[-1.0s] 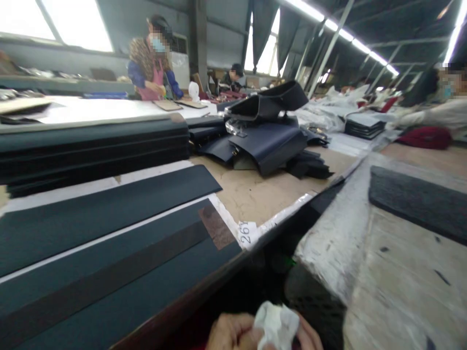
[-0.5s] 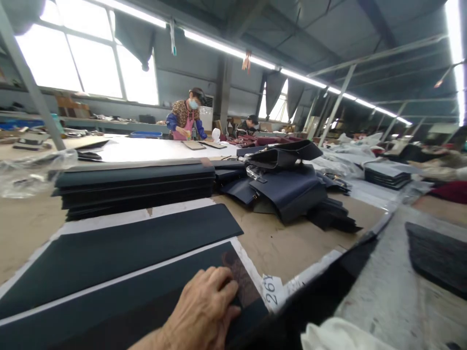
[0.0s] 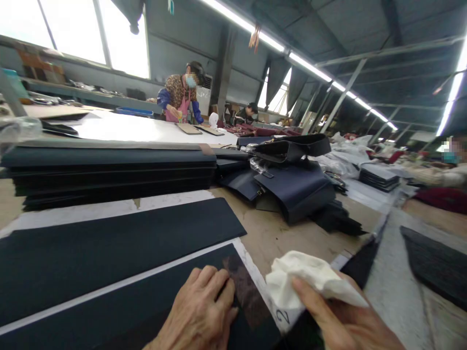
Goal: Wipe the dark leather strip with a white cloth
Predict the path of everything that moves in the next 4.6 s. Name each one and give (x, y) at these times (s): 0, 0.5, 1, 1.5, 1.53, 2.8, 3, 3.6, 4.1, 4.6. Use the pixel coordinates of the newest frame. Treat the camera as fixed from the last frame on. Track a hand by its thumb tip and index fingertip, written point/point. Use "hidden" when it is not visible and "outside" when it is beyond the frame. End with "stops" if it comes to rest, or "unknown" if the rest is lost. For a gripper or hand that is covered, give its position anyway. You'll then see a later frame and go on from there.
white cloth: (310, 277) (262, 270) (261, 265) (240, 263) (242, 260) (255, 244) (244, 251) (236, 261) (265, 247) (246, 255)
left hand: (230, 303)/(237, 292) (236, 299)/(238, 290) (236, 303)/(236, 296) (233, 298)/(235, 294) (233, 298)/(235, 294) (233, 289)/(234, 293) (232, 286)/(236, 278) (232, 285)/(236, 280) (231, 286)/(234, 283) (228, 283)/(235, 281)
right hand: (295, 275)/(299, 266) (261, 264)/(262, 261) (254, 259)/(260, 264) (239, 256)/(242, 263) (241, 254)/(245, 261) (247, 238)/(254, 241) (236, 246)/(241, 247) (232, 253)/(232, 251) (254, 241)/(263, 238) (246, 250)/(248, 249)

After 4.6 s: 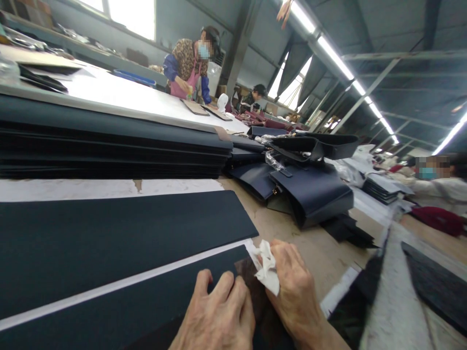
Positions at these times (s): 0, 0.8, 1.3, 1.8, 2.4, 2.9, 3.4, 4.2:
white cloth: (265, 264) (285, 264) (286, 258) (263, 257) (323, 273) (311, 271) (291, 264) (282, 336)
left hand: (245, 296)/(250, 291) (249, 299)/(252, 290) (249, 301)/(249, 291) (248, 301)/(250, 292) (252, 307)/(250, 295) (255, 319)/(263, 273) (249, 315)/(245, 270) (259, 326)/(284, 298)
right hand: (266, 259)/(266, 257) (277, 255)/(280, 249) (283, 253)/(284, 246) (274, 251)/(268, 252) (309, 265)/(303, 264) (294, 258)/(289, 257) (286, 257)/(276, 248) (271, 319)/(270, 292)

